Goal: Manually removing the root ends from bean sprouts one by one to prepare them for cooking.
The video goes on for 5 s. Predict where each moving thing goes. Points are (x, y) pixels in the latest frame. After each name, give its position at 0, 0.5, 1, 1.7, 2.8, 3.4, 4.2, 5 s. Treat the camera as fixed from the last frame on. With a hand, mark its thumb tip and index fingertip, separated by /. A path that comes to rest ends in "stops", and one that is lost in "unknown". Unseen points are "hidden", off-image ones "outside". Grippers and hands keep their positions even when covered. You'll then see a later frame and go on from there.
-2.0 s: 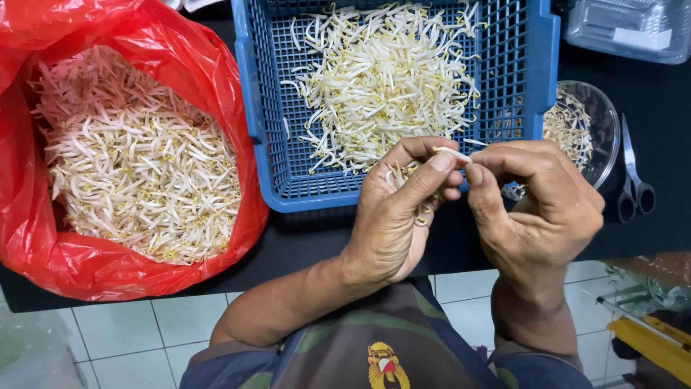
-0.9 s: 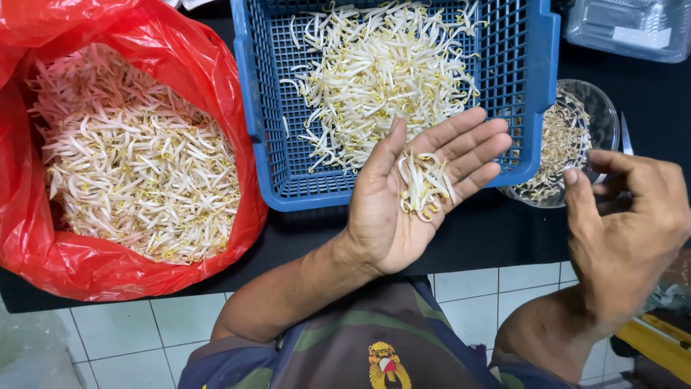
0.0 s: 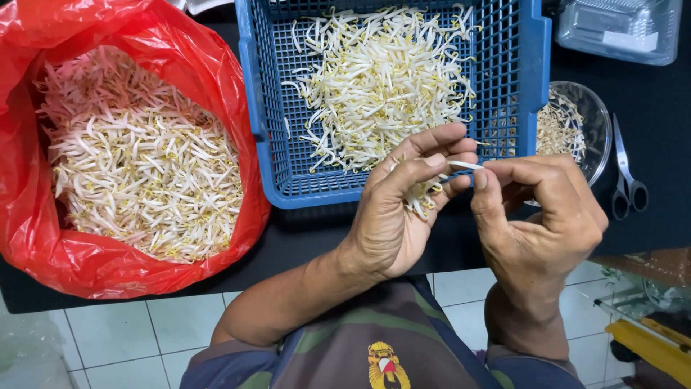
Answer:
handful of bean sprouts: (421, 193) (412, 179) (431, 203) (431, 188) (436, 206) (420, 179) (424, 181) (429, 189)
single bean sprout: hidden hidden hidden hidden (487, 195) (466, 159) hidden hidden
left hand: (440, 160)/(458, 131) (456, 162)/(457, 155) (448, 152)/(456, 161) (417, 128)/(488, 121) (486, 183)/(487, 203) (469, 167)/(476, 155) (393, 113)/(482, 117) (424, 137)/(477, 121)
right hand: (481, 161)/(490, 173) (466, 168)/(479, 178) (534, 157)/(524, 168) (462, 186)/(469, 173) (505, 185)/(489, 161) (483, 164)/(493, 164) (598, 152)/(600, 139) (469, 184)/(470, 174)

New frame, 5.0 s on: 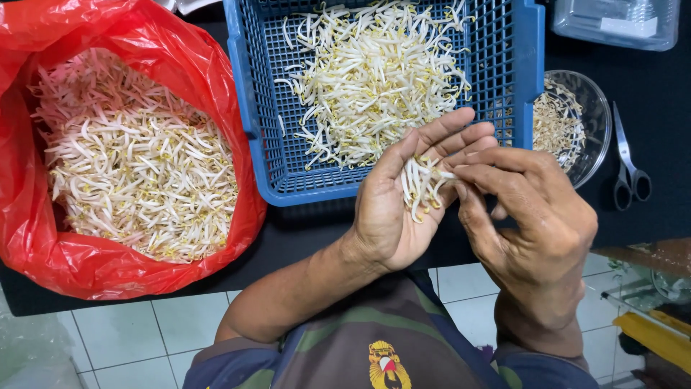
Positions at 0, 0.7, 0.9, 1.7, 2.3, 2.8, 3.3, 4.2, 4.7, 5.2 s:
handful of bean sprouts: (422, 185) (421, 186) (423, 190) (427, 196) (426, 175) (419, 169) (420, 171) (428, 178) (416, 167) (414, 170)
single bean sprout: (444, 175) (456, 178) (463, 180) (478, 158) (469, 150) (462, 144) (453, 145) hidden hidden hidden
left hand: (415, 132)/(468, 115) (419, 139)/(462, 136) (428, 145)/(468, 140) (439, 149)/(474, 134) (468, 168)/(470, 166) (462, 155)/(468, 143) (462, 153)/(465, 162) (434, 123)/(483, 103) (410, 121)/(453, 109) (411, 121)/(456, 105)
right hand: (460, 179)/(462, 168) (474, 177)/(477, 176) (481, 175)/(480, 168) (506, 164)/(499, 152) (478, 144)/(482, 117) (480, 145)/(488, 144) (484, 153)/(483, 155) (445, 149)/(454, 134) (462, 150)/(451, 140) (428, 140)/(442, 132)

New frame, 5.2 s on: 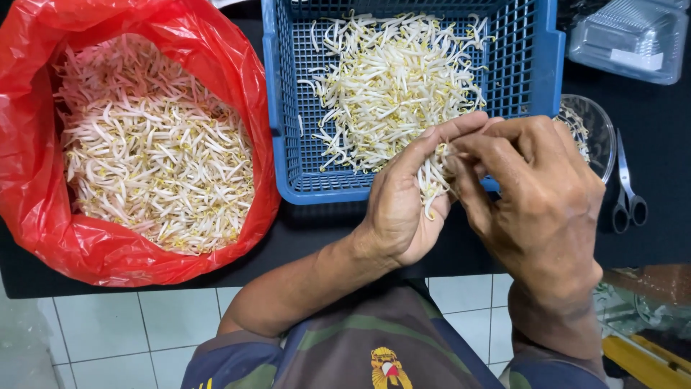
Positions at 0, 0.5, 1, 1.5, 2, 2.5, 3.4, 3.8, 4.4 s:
handful of bean sprouts: (434, 178) (433, 175) (432, 162) (429, 163) (427, 178) (444, 142) (451, 123) (460, 117) (441, 104)
single bean sprout: hidden hidden (484, 124) (471, 139) hidden hidden hidden hidden hidden
single bean sprout: hidden hidden hidden hidden hidden hidden (504, 106) (505, 80) (487, 68)
left hand: (436, 131)/(479, 118) (435, 130)/(471, 117) (473, 148)/(481, 131) (478, 145)/(476, 134) (438, 112)/(466, 124) (438, 81)/(503, 65) (466, 69)/(502, 57) (515, 91)/(522, 73) (499, 77)/(498, 70)
right hand: (452, 150)/(467, 143) (464, 159)/(471, 136) (498, 122)/(513, 120) (491, 136)/(490, 139) (614, 157)/(592, 168) (493, 200)/(504, 173) (529, 95)/(523, 95) (534, 79)/(548, 65) (510, 63)/(518, 80)

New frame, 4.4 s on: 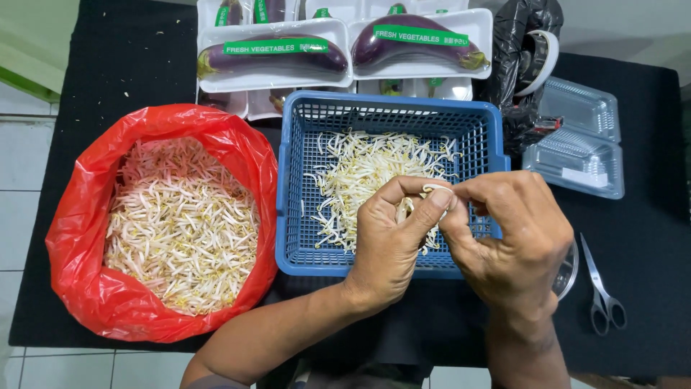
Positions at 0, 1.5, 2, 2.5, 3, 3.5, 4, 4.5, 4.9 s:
handful of bean sprouts: (405, 210) (423, 220) (429, 229) (412, 210) (404, 211) (417, 220) (413, 220) (410, 216) (415, 228)
single bean sprout: hidden hidden (459, 187) (437, 183) hidden hidden hidden hidden hidden
single bean sprout: hidden hidden hidden hidden hidden hidden (450, 195) (466, 195) (464, 188)
left hand: (444, 195)/(446, 189) (416, 173)/(470, 174) (438, 198)/(453, 180) (445, 189)/(452, 187) (403, 157)/(434, 180) (397, 160)/(470, 165) (417, 177)/(456, 176) (450, 191)/(457, 194) (430, 181)/(457, 187)
right hand: (447, 188)/(456, 199) (450, 208)/(447, 193) (474, 190)/(481, 192) (454, 184)/(464, 185) (541, 204)/(544, 224) (467, 239)/(480, 209) (454, 199)/(468, 202) (459, 198)/(460, 210) (480, 178)/(484, 189)

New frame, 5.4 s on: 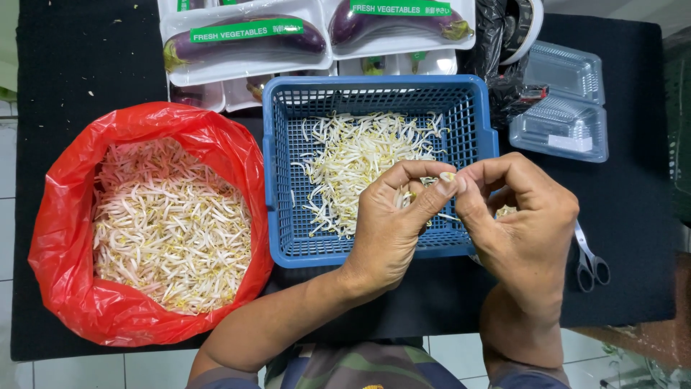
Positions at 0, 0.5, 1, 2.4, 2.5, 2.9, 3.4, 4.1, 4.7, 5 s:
handful of bean sprouts: (405, 198) (412, 206) (419, 214) hidden hidden hidden (417, 221) (431, 229) (432, 212) (425, 209)
left hand: (453, 181)/(452, 174) (433, 170)/(439, 180) (387, 151)/(475, 167) (460, 193)/(464, 190) (460, 193)/(463, 190) (454, 191)/(454, 195) (392, 159)/(464, 176) (403, 160)/(489, 180) (470, 208)/(473, 193) (461, 199)/(465, 195)
right hand: (458, 175)/(462, 182) (466, 179)/(468, 191) (529, 230)/(528, 214) (464, 198)/(470, 201) (466, 196)/(468, 203) (458, 198)/(462, 207) (523, 231)/(535, 254) (457, 238)/(455, 223) (479, 197)/(481, 190) (471, 192)/(480, 195)

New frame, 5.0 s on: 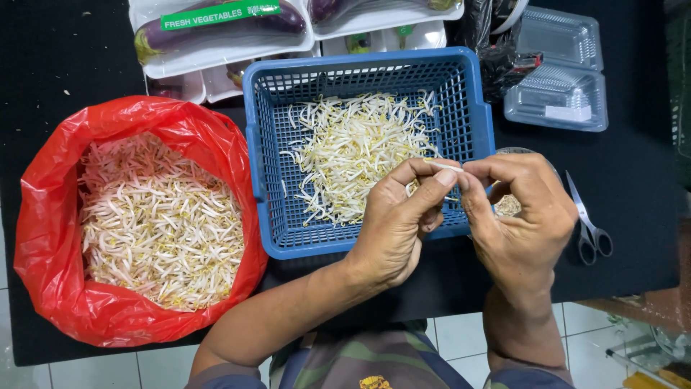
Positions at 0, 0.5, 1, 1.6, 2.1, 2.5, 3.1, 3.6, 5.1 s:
handful of bean sprouts: (413, 189) (412, 189) (413, 190) (415, 201) (419, 214) (419, 206) (413, 189) (415, 189) (417, 212)
single bean sprout: hidden hidden hidden hidden hidden (442, 188) (453, 167) (446, 169) hidden
left hand: (450, 176)/(454, 173) (448, 174)/(452, 177) (448, 175)/(446, 181) (370, 134)/(467, 141) (378, 139)/(471, 153) (425, 173)/(459, 164) (447, 172)/(457, 164) (447, 174)/(453, 176) (391, 147)/(470, 155)
right hand: (459, 169)/(469, 171) (457, 171)/(463, 173) (461, 172)/(466, 180) (522, 194)/(518, 190) (427, 209)/(411, 192) (452, 186)/(460, 182) (463, 172)/(471, 178) (466, 180)/(468, 191) (430, 213)/(437, 207)

